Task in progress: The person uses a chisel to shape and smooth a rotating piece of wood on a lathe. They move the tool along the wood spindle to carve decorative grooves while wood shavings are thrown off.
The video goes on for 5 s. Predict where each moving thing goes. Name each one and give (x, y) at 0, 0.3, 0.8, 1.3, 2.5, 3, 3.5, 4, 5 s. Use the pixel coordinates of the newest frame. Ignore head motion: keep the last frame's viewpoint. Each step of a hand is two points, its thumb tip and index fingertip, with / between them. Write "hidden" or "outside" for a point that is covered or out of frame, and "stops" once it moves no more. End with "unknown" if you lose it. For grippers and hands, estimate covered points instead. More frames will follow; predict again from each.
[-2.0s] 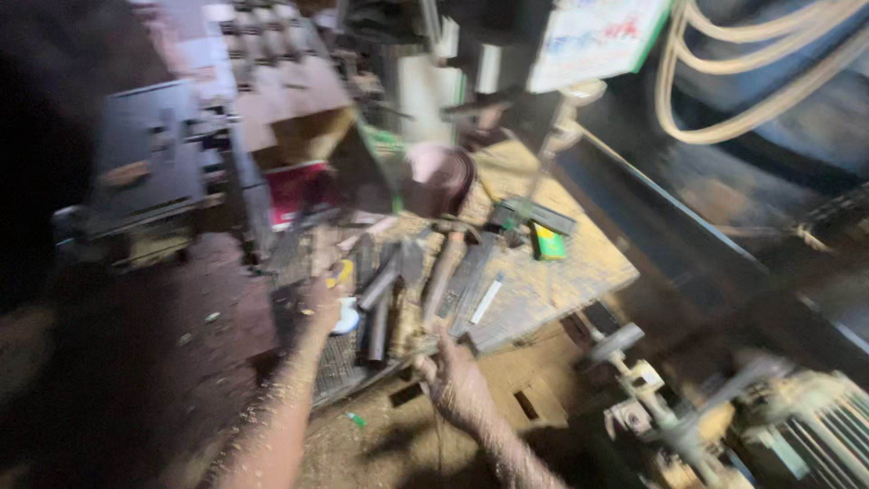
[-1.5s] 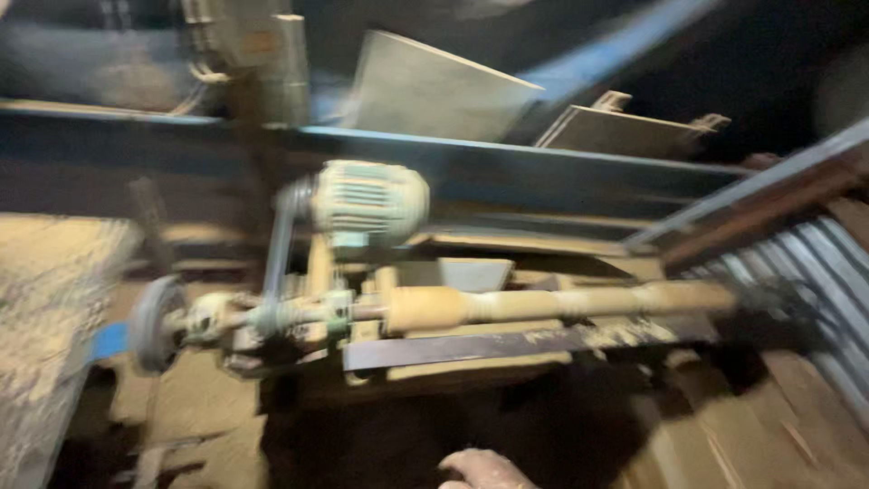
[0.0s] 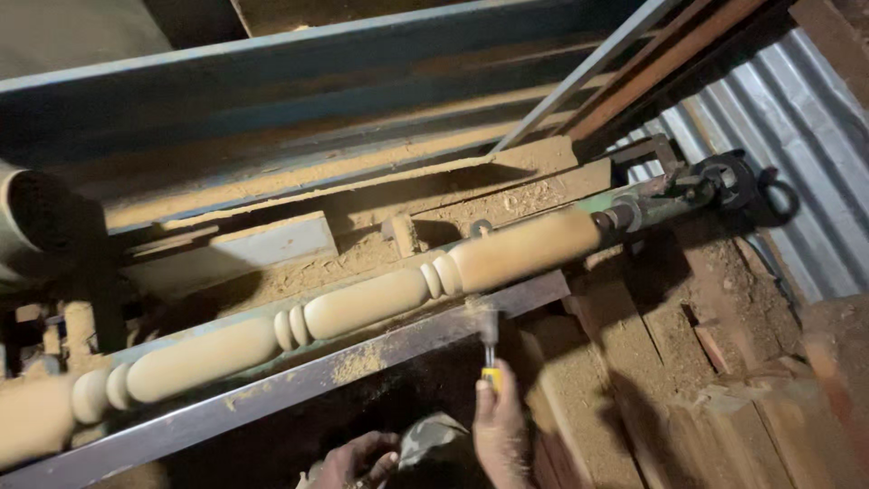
chisel with yellow and black handle: (490, 364) (447, 364) (451, 332) (443, 327) (436, 322) (432, 318) (439, 314) (458, 308) (461, 284)
left hand: (390, 460)/(388, 445) (422, 371)/(439, 369) (442, 327)/(454, 355) (434, 320)/(447, 351) (429, 317)/(447, 347) (425, 314)/(437, 339) (427, 311)/(443, 339) (446, 310)/(459, 329) (452, 321)/(458, 293)
right hand: (477, 384)/(493, 359) (453, 383)/(453, 352) (455, 353)/(457, 329) (449, 349)/(450, 326) (446, 348)/(446, 322) (437, 345)/(442, 320) (437, 341)/(444, 319) (456, 341)/(460, 316) (454, 345)/(447, 327)

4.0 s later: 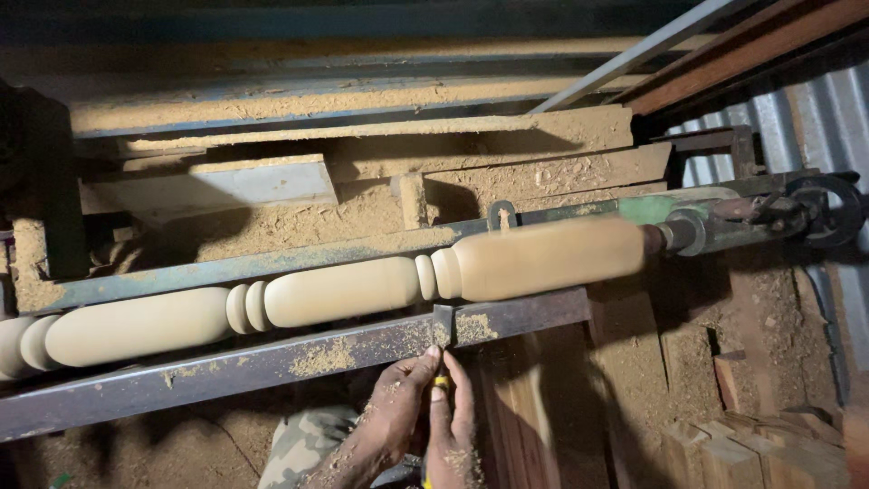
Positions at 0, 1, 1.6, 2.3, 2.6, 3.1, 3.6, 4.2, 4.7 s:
chisel with yellow and black handle: (441, 367) (445, 339) (441, 334) (432, 327) (427, 323) (427, 321) stops
left hand: (430, 351)/(444, 374) (435, 378)/(444, 343) (423, 397)/(428, 348) (428, 377)/(424, 333) (428, 375)/(422, 331) stops
right hand: (440, 386)/(447, 354) (440, 381)/(433, 357) (449, 376)/(440, 349) (431, 379)/(439, 343) (429, 375)/(438, 340) (429, 377)/(437, 329) (428, 363)/(428, 320) (429, 358)/(430, 320) (436, 364)/(432, 323)

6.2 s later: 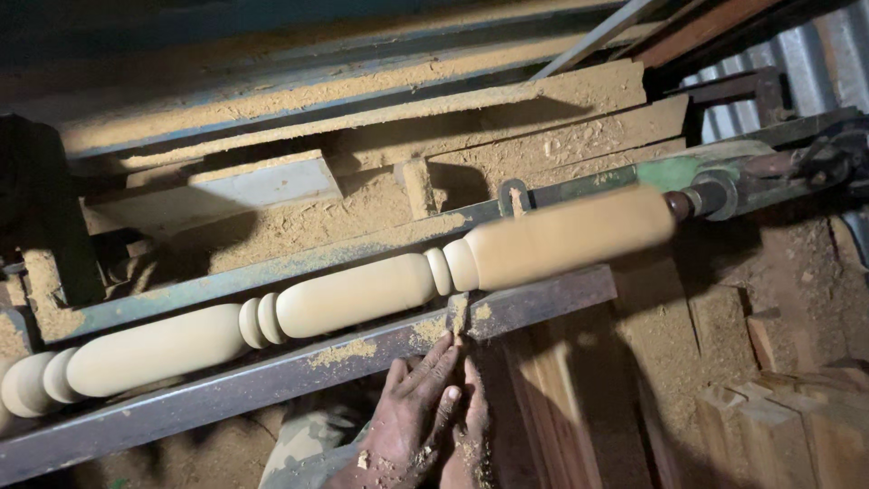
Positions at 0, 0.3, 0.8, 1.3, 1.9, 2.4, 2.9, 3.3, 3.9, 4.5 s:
chisel with yellow and black handle: (458, 338) (467, 335) (479, 334) (477, 330) (461, 323) (460, 321) (458, 319) (457, 359) (459, 354) (363, 416)
left hand: (457, 388)/(456, 344) (466, 398)/(468, 338) (474, 388)/(479, 340) (485, 385)/(483, 336) (469, 378)/(458, 333) (475, 380)/(458, 333) (473, 380)/(455, 335) (435, 349)/(456, 358) (436, 342)/(469, 361) (303, 386)/(353, 394)
right hand: (462, 378)/(457, 351) (459, 388)/(454, 359) (442, 374)/(437, 347) (442, 374)/(434, 347) (458, 366)/(451, 340) (475, 363)/(469, 331) (471, 361)/(465, 326) (468, 388)/(460, 342) (466, 375)/(459, 336) (382, 444)/(371, 398)

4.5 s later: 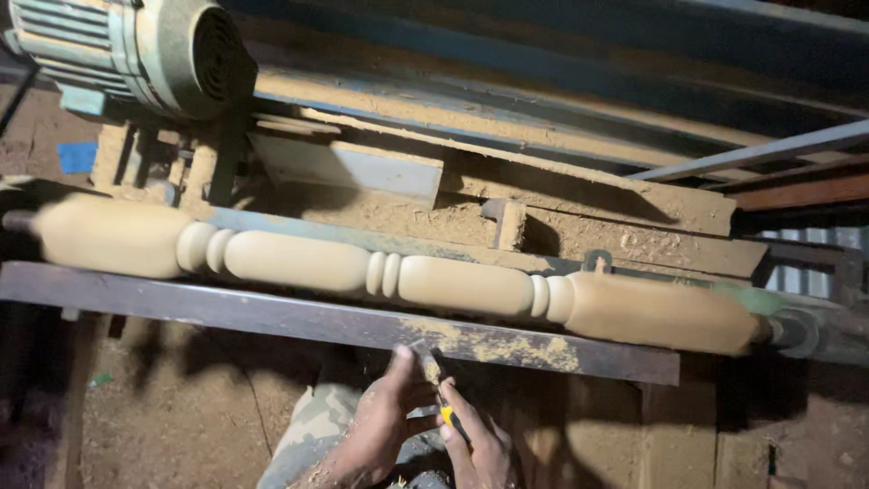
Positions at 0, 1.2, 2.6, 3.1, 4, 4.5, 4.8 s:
chisel with yellow and black handle: (441, 398) (414, 347) (412, 348) (415, 345) (427, 317) (417, 321) (407, 325)
left hand: (400, 351)/(437, 375) (398, 326)/(421, 356) (409, 322)/(418, 358) (409, 322)/(426, 350) (417, 355)/(425, 317) (405, 368)/(412, 323) (398, 375)/(399, 330)
right hand: (449, 430)/(448, 384) (413, 369)/(418, 333) (401, 370)/(423, 340) (402, 370)/(425, 339) (403, 354)/(420, 330) (399, 369)/(422, 339) (403, 379)/(413, 336)

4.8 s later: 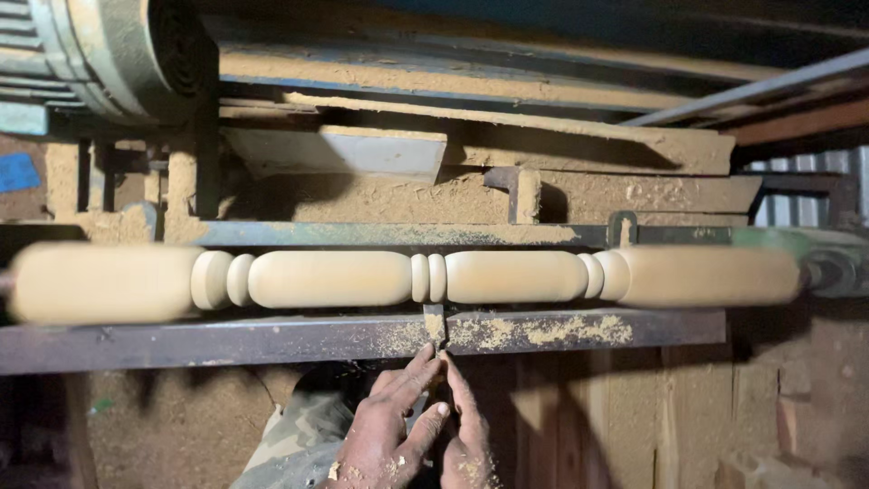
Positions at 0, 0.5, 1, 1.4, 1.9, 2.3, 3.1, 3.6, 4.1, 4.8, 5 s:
right hand: (442, 406)/(445, 358) (452, 388)/(444, 350) (447, 388)/(443, 351) (453, 377)/(443, 337) (455, 375)/(447, 338) (448, 386)/(445, 345) (443, 387)/(449, 345) (441, 394)/(445, 351) (441, 392)/(444, 348) (432, 390)/(442, 352) (430, 394)/(443, 356)

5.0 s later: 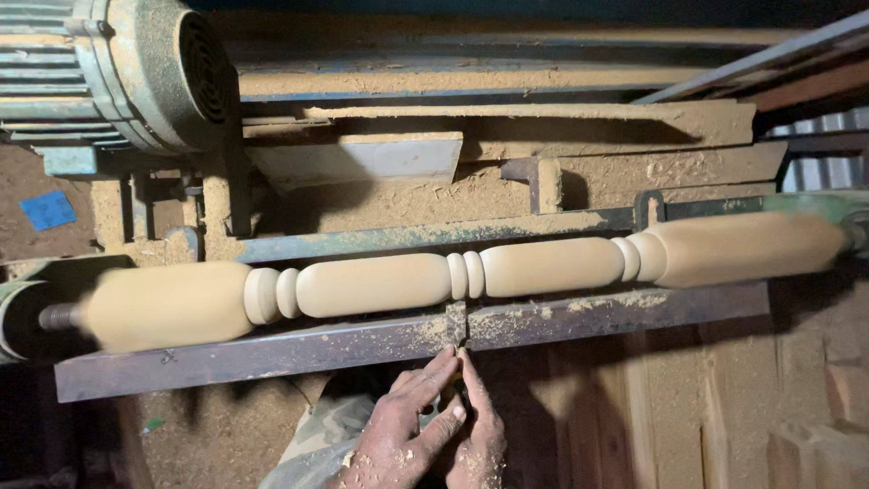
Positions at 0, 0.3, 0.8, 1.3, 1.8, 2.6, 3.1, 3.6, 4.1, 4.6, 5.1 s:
chisel with yellow and black handle: (458, 349) (453, 354) (410, 416) (351, 415) (341, 410) (318, 394) (339, 389) (354, 396) (373, 389) stops
left hand: (456, 414)/(451, 358) (453, 422)/(446, 361) (373, 456)/(380, 426) (338, 405)/(353, 428) (330, 397)/(342, 431) (295, 403)/(317, 418) (323, 417)/(338, 393) (341, 410)/(360, 396) (352, 377)/(378, 396) stops
right hand: (454, 393)/(463, 355) (454, 393)/(459, 354) (412, 456)/(413, 409) (348, 451)/(358, 398) (332, 442)/(354, 395) (302, 429)/(330, 386) (332, 426)/(352, 382) (360, 427)/(363, 383) (384, 418)/(377, 373) (379, 419)/(372, 378) (376, 419)/(375, 380)

